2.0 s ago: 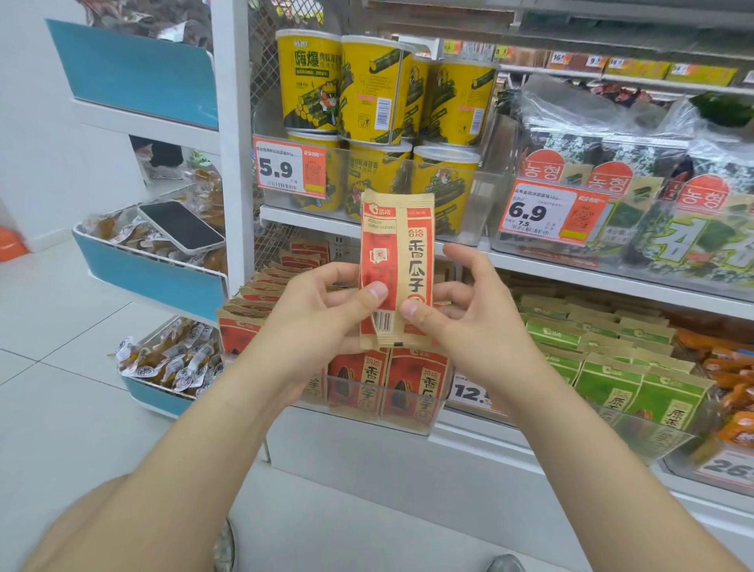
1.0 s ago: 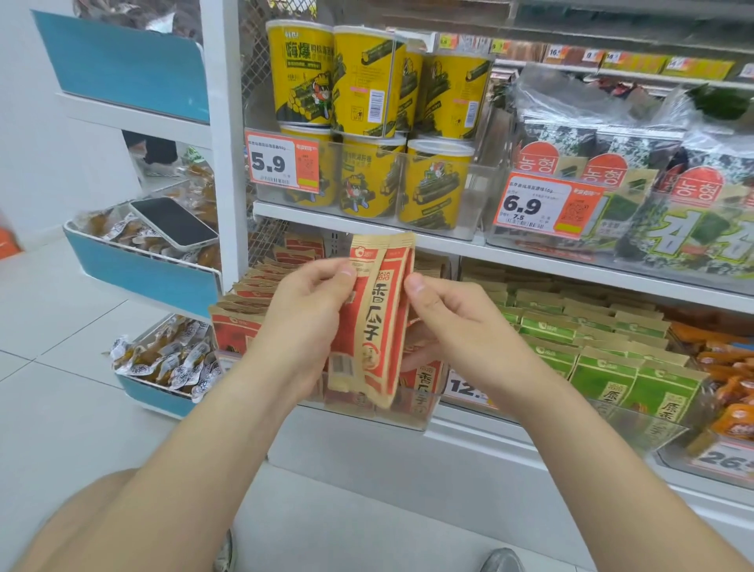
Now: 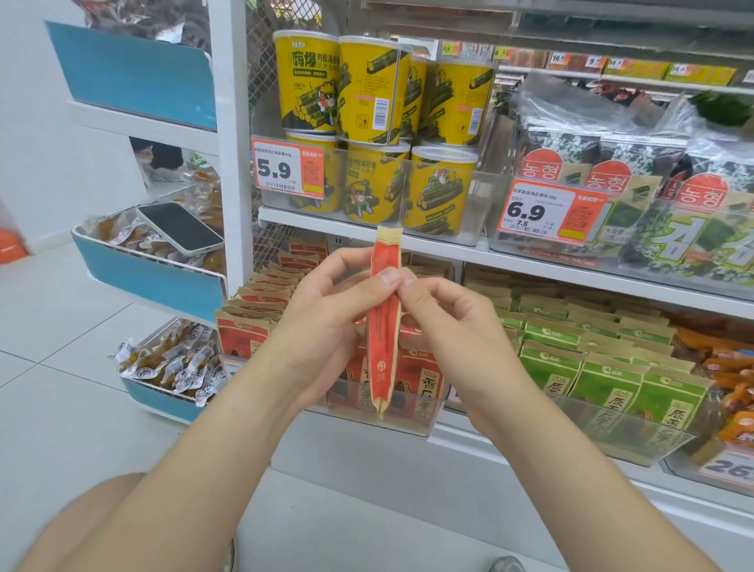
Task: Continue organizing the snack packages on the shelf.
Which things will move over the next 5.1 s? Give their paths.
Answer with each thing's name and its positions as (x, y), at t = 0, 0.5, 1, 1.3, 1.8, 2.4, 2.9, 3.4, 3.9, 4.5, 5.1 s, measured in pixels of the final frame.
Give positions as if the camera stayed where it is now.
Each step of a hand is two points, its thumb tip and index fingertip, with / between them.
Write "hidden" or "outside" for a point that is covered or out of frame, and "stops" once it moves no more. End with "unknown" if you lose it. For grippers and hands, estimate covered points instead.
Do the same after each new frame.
red and tan sunflower seed packet: (384, 321) (395, 284) (400, 279) (399, 272) (387, 270) (393, 273) (380, 269) (401, 288) (405, 309) (382, 352) (386, 366)
left hand: (390, 278)/(392, 269) (388, 274)/(380, 292) (393, 301)/(384, 303) (385, 299)/(374, 305) (383, 299)/(369, 320) (383, 308)/(392, 322) (386, 297)/(376, 327) (381, 330)/(380, 347) (405, 348)/(393, 368) (385, 297)/(365, 286) (377, 309)/(368, 326)
right hand: (401, 279)/(389, 305) (399, 288)/(404, 304) (404, 289)/(408, 294) (411, 293)/(406, 292) (399, 317)/(400, 284) (410, 297)/(400, 285) (393, 314)/(397, 274) (383, 356)/(425, 244) (390, 303)/(411, 255) (408, 297)/(383, 313) (402, 310)/(400, 340)

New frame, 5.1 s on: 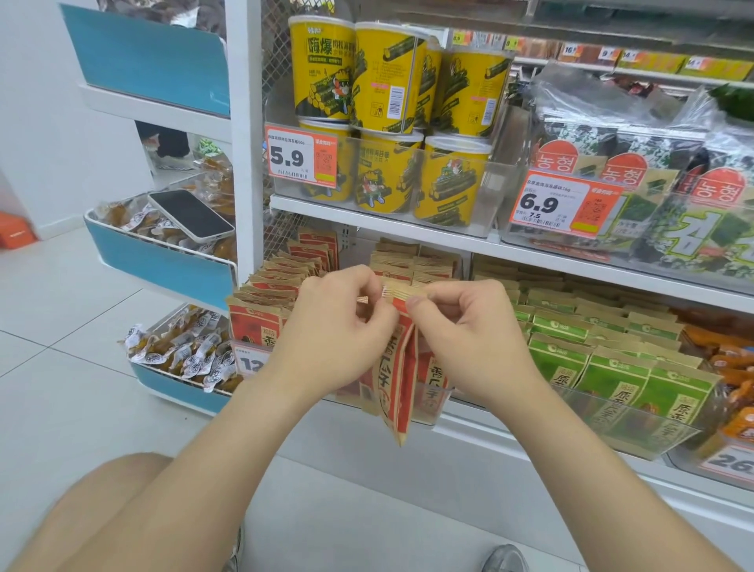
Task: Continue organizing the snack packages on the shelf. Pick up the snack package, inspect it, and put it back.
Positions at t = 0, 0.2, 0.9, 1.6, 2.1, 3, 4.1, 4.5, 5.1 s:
red and tan sunflower seed packet: (397, 354) (396, 353) (355, 324) (335, 237) (327, 259) (334, 266) (341, 258) (339, 258) (332, 256)
left hand: (389, 297)/(380, 314) (390, 298)/(391, 310) (374, 291)/(379, 283) (311, 333)/(305, 308) (312, 324)/(300, 305) (310, 325)/(299, 304) (318, 310)/(298, 296) (317, 309)/(299, 294) (319, 309)/(301, 284)
right hand: (414, 298)/(411, 329) (420, 291)/(412, 321) (383, 304)/(376, 290) (360, 241)/(362, 241) (354, 262)/(348, 253) (348, 279)/(355, 265) (337, 280)/(351, 247) (371, 268)/(349, 229) (342, 262)/(352, 239)

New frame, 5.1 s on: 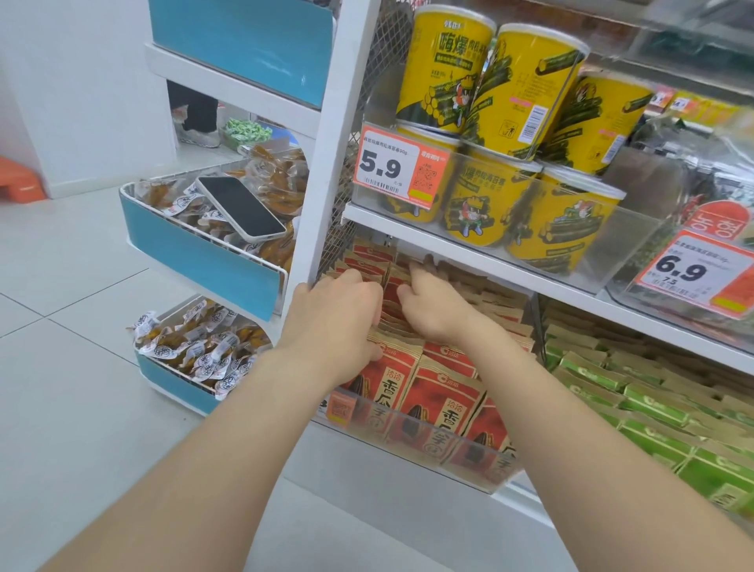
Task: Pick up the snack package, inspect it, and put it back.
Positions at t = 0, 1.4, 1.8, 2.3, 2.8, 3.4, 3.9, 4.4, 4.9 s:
red and tan sunflower seed packet: (398, 281) (451, 295) stops
red and tan sunflower seed packet: (434, 409) (453, 370) (517, 302) (529, 355) (522, 363) (528, 377) (493, 350) (559, 303) (556, 303)
left hand: (389, 347)/(375, 316) (444, 337)/(453, 322) (515, 301)/(499, 305) (549, 292)/(551, 310) (525, 293)/(536, 314) (548, 318)/(548, 345) (486, 292)/(501, 320) (563, 359)/(567, 325) (553, 360)/(562, 307)
right hand: (408, 290)/(417, 263) (489, 352)/(497, 378) (542, 321)/(576, 286) (531, 371)/(549, 324) (550, 327)/(556, 325) (567, 323)/(529, 344) (513, 377)/(517, 360) (577, 322)/(570, 349) (565, 339)/(553, 346)

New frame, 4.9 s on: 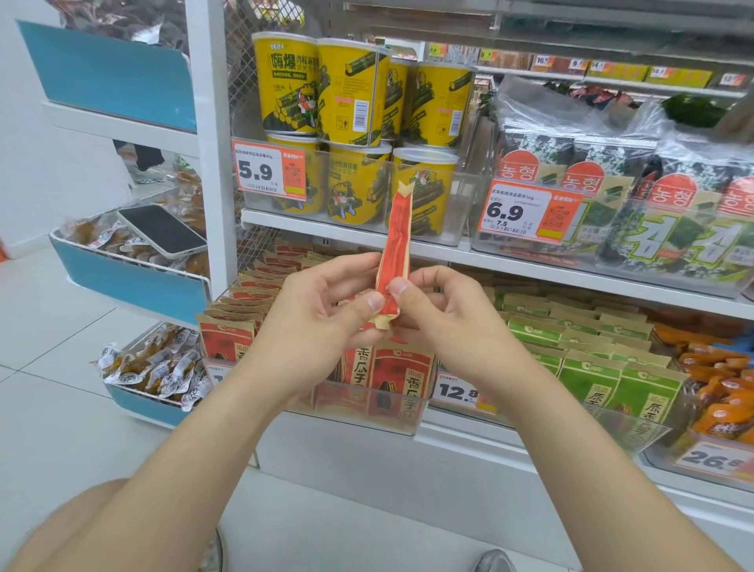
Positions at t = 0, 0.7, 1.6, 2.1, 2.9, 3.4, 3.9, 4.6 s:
red and tan sunflower seed packet: (395, 256) (390, 256) (371, 321) (373, 325) (388, 330) (365, 312) (402, 285) (379, 273)
left hand: (380, 299)/(387, 257) (371, 301)/(377, 262) (353, 275)/(375, 279) (355, 276)/(376, 280) (372, 285)/(377, 301) (342, 266)/(360, 285) (405, 325)/(393, 298) (376, 311)/(383, 266)
right hand: (393, 282)/(398, 291) (392, 322)/(391, 293) (399, 300)/(395, 299) (399, 296)/(397, 301) (391, 301)/(387, 298) (367, 338)/(381, 309) (408, 295)/(417, 304) (390, 301)/(394, 317)

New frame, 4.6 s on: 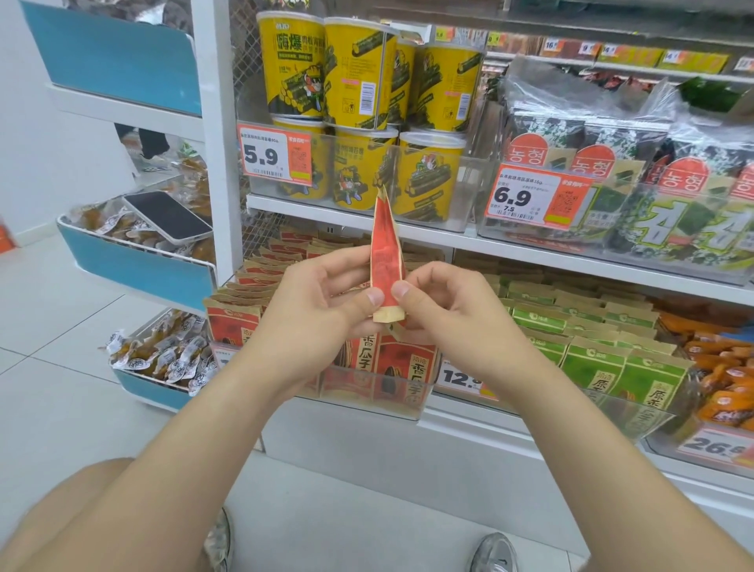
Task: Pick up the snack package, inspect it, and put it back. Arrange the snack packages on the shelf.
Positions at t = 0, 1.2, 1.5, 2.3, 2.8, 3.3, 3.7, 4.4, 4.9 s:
red and tan sunflower seed packet: (385, 257) (391, 268) (392, 277) (400, 325) (401, 328) (374, 296) (375, 285) (376, 289) (380, 292)
left hand: (382, 295)/(390, 249) (358, 277)/(376, 263) (383, 283)/(372, 262) (395, 312)/(375, 323) (388, 291)/(382, 341) (375, 271)/(377, 285) (392, 336)/(388, 288) (390, 343)/(386, 295) (392, 333)/(384, 290)
right hand: (397, 285)/(400, 301) (414, 281)/(420, 271) (407, 296)/(411, 289) (415, 306)/(401, 315) (412, 302)/(415, 326) (385, 322)/(379, 313) (395, 304)/(386, 288) (387, 339)/(393, 299) (393, 332)/(400, 295)

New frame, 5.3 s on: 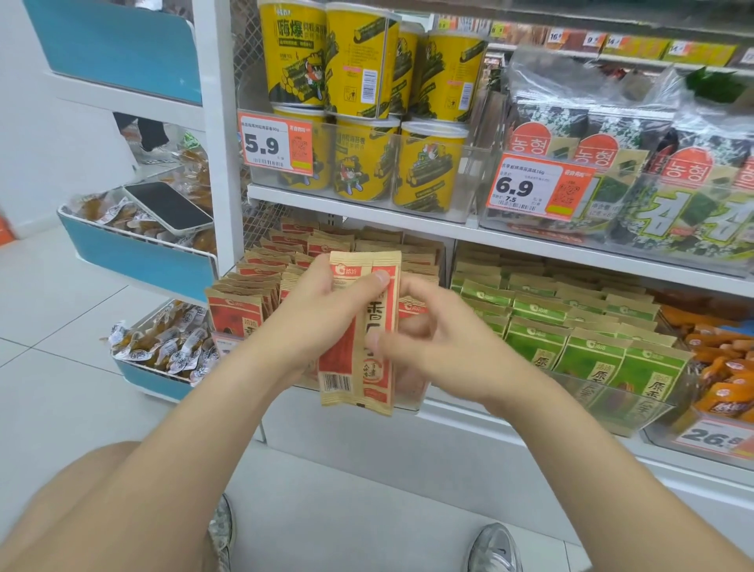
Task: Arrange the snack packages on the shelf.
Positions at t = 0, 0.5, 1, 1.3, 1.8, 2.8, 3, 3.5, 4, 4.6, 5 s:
red and tan sunflower seed packet: (359, 331) (375, 328) (368, 323) (351, 302) (362, 272) (352, 294) (342, 323) (347, 337) (348, 353) stops
red and tan sunflower seed packet: (347, 362) (347, 362) (347, 362) (347, 362) (347, 362) (347, 362) (347, 362) (347, 362) (347, 362) (348, 302) (355, 268)
left hand: (381, 269)/(374, 267) (386, 280)/(376, 259) (375, 262)/(359, 252) (337, 238)/(325, 234) (356, 259)/(371, 257) (301, 288)/(322, 264) (293, 297)/(323, 267) (337, 309)/(359, 305) (328, 335)/(336, 338) (339, 338)/(341, 346) (344, 333)/(346, 337)
right hand: (374, 339)/(367, 301) (414, 285)/(410, 307) (397, 289)/(392, 284) (373, 326)/(370, 311) (346, 325)/(374, 280) (367, 301)/(376, 289) (355, 328)/(370, 315) (370, 338)/(354, 313) (393, 322)/(401, 341) (367, 298)/(361, 291) (380, 248)/(371, 240)

